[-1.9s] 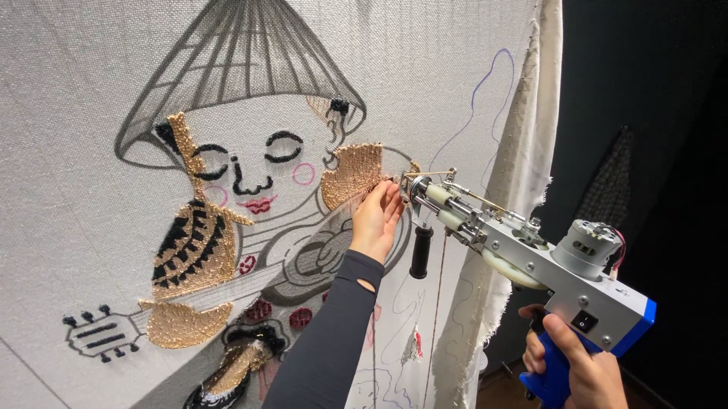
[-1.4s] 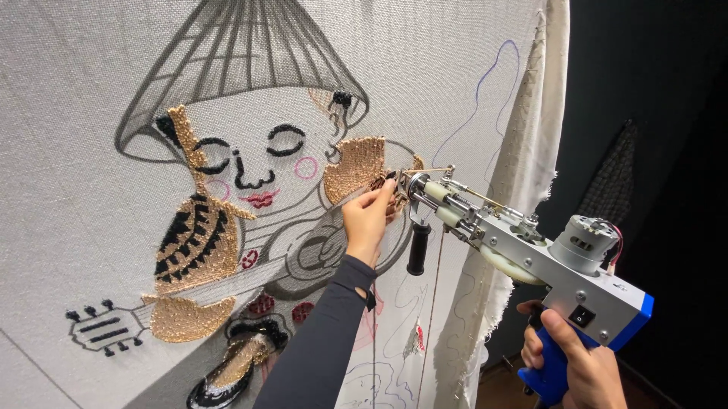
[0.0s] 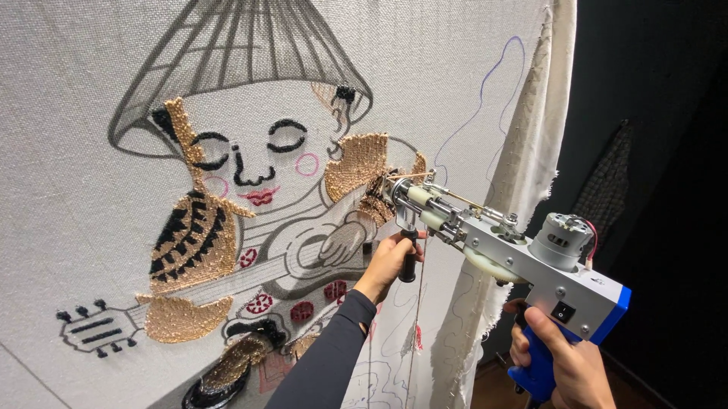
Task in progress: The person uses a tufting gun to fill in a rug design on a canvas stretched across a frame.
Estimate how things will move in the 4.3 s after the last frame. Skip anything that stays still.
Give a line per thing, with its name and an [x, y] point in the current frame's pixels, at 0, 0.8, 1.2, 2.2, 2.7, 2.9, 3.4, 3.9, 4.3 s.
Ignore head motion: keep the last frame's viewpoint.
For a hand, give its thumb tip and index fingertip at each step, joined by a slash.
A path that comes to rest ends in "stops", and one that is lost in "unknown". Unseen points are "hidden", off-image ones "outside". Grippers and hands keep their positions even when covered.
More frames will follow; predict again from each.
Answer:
silver and blue tufting gun: [526, 262] [478, 262] [467, 256] [468, 254] [473, 250] [476, 246] [480, 241] [484, 233] [483, 227]
left hand: [410, 241]/[426, 238] [402, 230]/[411, 229] [397, 225]/[404, 224] [398, 214]/[404, 216] [399, 211]/[407, 212] [398, 210]/[405, 210] [398, 205]/[406, 205] [398, 198]/[407, 199] [396, 193]/[405, 194]
right hand: [530, 308]/[513, 312] [461, 300]/[474, 308] [448, 292]/[466, 306] [449, 289]/[461, 298] [454, 289]/[461, 296] [454, 285]/[459, 295] [459, 280]/[462, 286] [461, 274]/[465, 283] [463, 269]/[466, 281]

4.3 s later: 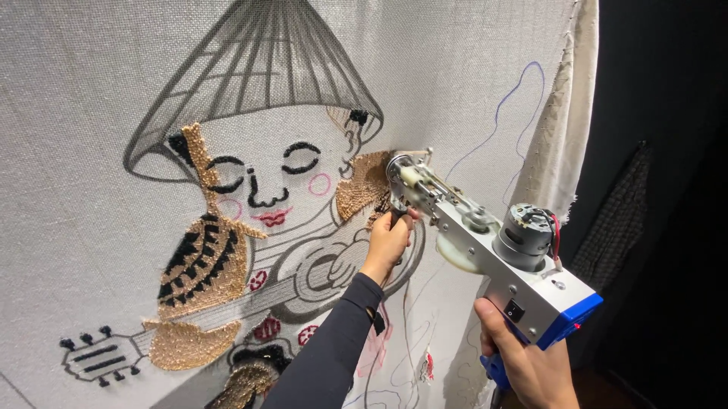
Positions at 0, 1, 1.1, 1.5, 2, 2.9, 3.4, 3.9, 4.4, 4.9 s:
silver and blue tufting gun: [500, 257] [562, 276] [575, 282] [598, 289] [584, 296] [581, 303] [588, 303] [589, 310] [588, 315] [583, 318]
left hand: [408, 216]/[417, 217] [447, 244]/[450, 240] [454, 249]/[457, 246] [464, 249]/[465, 245] [396, 201]/[404, 202] [413, 208]/[417, 207] [400, 196]/[403, 197] [414, 219]/[418, 224] [396, 206]/[402, 206] [417, 255]/[418, 247]
right hand: [481, 304]/[484, 315] [565, 327]/[551, 321] [576, 334]/[551, 325] [598, 343]/[573, 330] [589, 345]/[560, 339] [587, 351]/[562, 348] [598, 352]/[580, 342] [598, 359]/[574, 355] [596, 365]/[568, 362] [592, 373]/[562, 367]

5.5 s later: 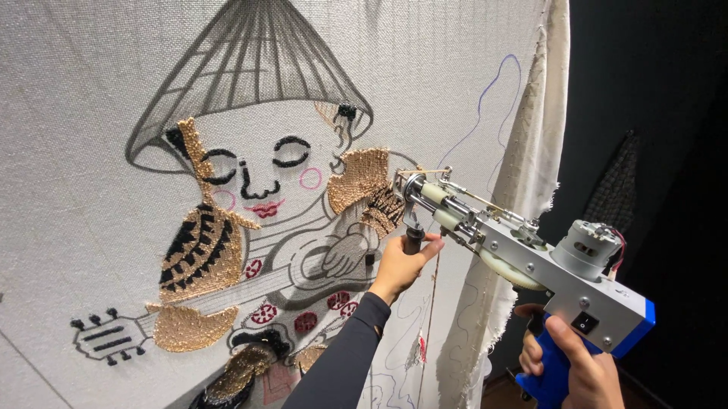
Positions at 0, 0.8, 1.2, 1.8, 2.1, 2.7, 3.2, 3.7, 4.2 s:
silver and blue tufting gun: [546, 270] [532, 234] [514, 223] [501, 212] [520, 217] [534, 245] [366, 280] [328, 288] [331, 293]
left hand: [440, 244]/[439, 243] [431, 220]/[428, 223] [428, 212]/[424, 214] [425, 204]/[422, 202] [432, 211]/[430, 207] [412, 243]/[415, 243] [288, 319]/[295, 318] [266, 342]/[272, 341] [266, 344]/[272, 341]
right hand: [548, 317]/[528, 317] [534, 277]/[510, 281] [505, 264]/[492, 272] [488, 253]/[484, 268] [512, 264]/[501, 270] [602, 302]/[527, 294] [401, 181]/[399, 180] [376, 163]/[382, 168] [374, 163]/[377, 162]

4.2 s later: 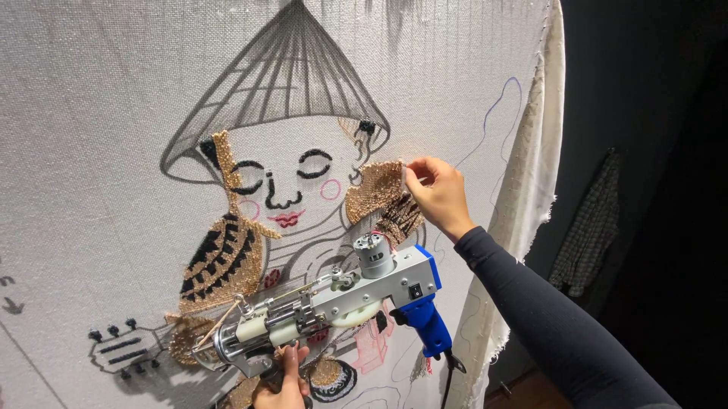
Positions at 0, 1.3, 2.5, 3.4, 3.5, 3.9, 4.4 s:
silver and blue tufting gun: [353, 300] [362, 315] [364, 313] [367, 314] [367, 314] [365, 309] [403, 304]
left hand: [291, 350]/[295, 348] [296, 362]/[296, 362] [298, 362]/[298, 363] [300, 364]/[299, 363] [300, 364]/[299, 363] [300, 361]/[303, 362] [327, 345]/[325, 339]
right hand: [406, 173]/[407, 172] [415, 164]/[418, 160] [402, 164]/[404, 163] [405, 192]/[401, 164] [403, 194]/[397, 161] [411, 201]/[411, 161] [478, 316]/[440, 320]

